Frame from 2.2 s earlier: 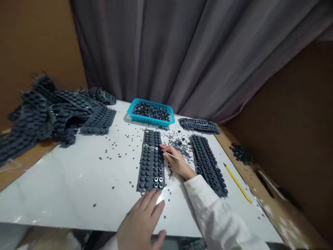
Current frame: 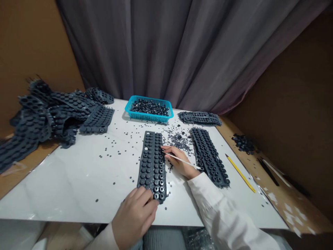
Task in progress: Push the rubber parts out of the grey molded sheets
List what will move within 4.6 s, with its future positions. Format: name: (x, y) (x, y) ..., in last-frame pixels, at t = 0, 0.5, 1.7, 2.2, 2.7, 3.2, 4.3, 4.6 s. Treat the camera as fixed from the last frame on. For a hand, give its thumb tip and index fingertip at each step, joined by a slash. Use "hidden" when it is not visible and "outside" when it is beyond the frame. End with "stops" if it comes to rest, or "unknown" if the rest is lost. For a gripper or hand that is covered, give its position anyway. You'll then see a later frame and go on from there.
thin white stick tool: (182, 160) (179, 161) (179, 164) (182, 156) (179, 163) (181, 154) (181, 148) (181, 148)
right hand: (166, 154)/(164, 154) (168, 148)/(165, 147) (164, 152)/(162, 151) (167, 150)/(165, 150) (165, 150)/(163, 150) (166, 148)/(164, 147) (167, 144)/(166, 143) (167, 143)/(165, 142)

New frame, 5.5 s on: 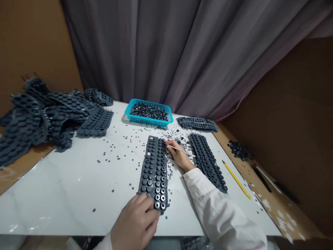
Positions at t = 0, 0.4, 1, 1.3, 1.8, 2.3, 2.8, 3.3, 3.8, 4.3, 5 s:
thin white stick tool: (180, 150) (178, 151) (182, 154) (183, 153) (176, 157) (187, 145) (190, 207) (199, 211) (194, 215) (191, 233) (191, 212)
left hand: (153, 213)/(159, 219) (153, 213)/(156, 221) (153, 212)/(157, 218) (153, 214)/(157, 220) (153, 213)/(156, 222) (153, 212)/(158, 219) (153, 215)/(159, 215) (152, 218)/(161, 213) (152, 217)/(161, 212) (152, 217)/(159, 216) (151, 217)/(159, 217)
right hand: (168, 146)/(166, 145) (170, 142)/(168, 139) (172, 144)/(173, 144) (171, 146)/(171, 147) (168, 146)/(166, 142) (179, 135)/(179, 135) (171, 199)/(166, 194) (173, 198)/(169, 193) (169, 203)/(164, 198) (165, 206)/(162, 202) (170, 198)/(166, 193)

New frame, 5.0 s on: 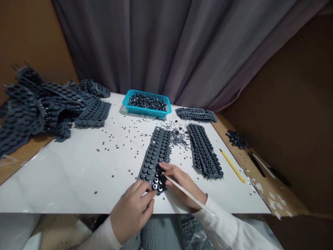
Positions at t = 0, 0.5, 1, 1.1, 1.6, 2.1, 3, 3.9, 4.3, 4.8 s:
thin white stick tool: (186, 192) (186, 201) (188, 195) (188, 195) (191, 182) (190, 182) (187, 159) (191, 161) stops
left hand: (150, 198)/(157, 198) (150, 198)/(157, 197) (150, 197)/(158, 196) (150, 197)/(157, 196) (150, 198)/(158, 197) (151, 200)/(159, 197) (159, 166)/(159, 166) (158, 162)/(158, 166) stops
right hand: (167, 181)/(164, 177) (164, 177)/(161, 174) (165, 176)/(159, 170) (165, 176)/(159, 170) (171, 169)/(167, 164) (169, 179)/(165, 174) (166, 161)/(166, 162) (169, 163)/(168, 163) stops

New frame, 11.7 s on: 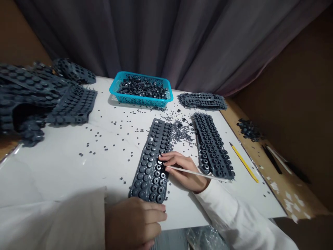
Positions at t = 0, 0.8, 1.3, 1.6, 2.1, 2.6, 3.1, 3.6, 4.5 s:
thin white stick tool: (194, 173) (197, 170) (200, 165) (197, 165) (199, 163) (193, 157) (196, 157) (201, 159) (203, 149)
right hand: (167, 168)/(166, 168) (168, 163)/(166, 163) (172, 155)/(170, 155) (169, 157)/(167, 158) (169, 156)/(168, 156) (176, 146)/(172, 144) (170, 151)/(168, 151) (176, 143)/(172, 141) (178, 138)/(175, 137)

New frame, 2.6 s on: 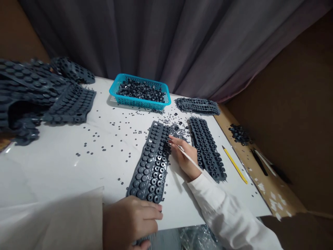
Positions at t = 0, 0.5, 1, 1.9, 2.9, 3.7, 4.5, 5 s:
grey molded rubber sheet: (152, 159) (153, 159) (153, 159) (155, 160) (156, 161) (154, 165) (150, 166) (149, 162)
thin white stick tool: (189, 158) (192, 159) (196, 161) (199, 151) (197, 150) (196, 140) (191, 149) (191, 155)
left hand: (148, 245)/(156, 235) (151, 243)/(155, 235) (150, 243)/(156, 234) (149, 241)/(157, 235) (150, 236)/(162, 234) (166, 138)/(162, 136) (156, 139)/(151, 132) (157, 140)/(153, 136)
right hand: (173, 147)/(169, 146) (167, 153)/(165, 153) (173, 145)/(170, 143) (175, 140)/(172, 139) (179, 136)/(176, 134) (177, 135)/(175, 136) (166, 143)/(165, 143) (164, 146)/(162, 144)

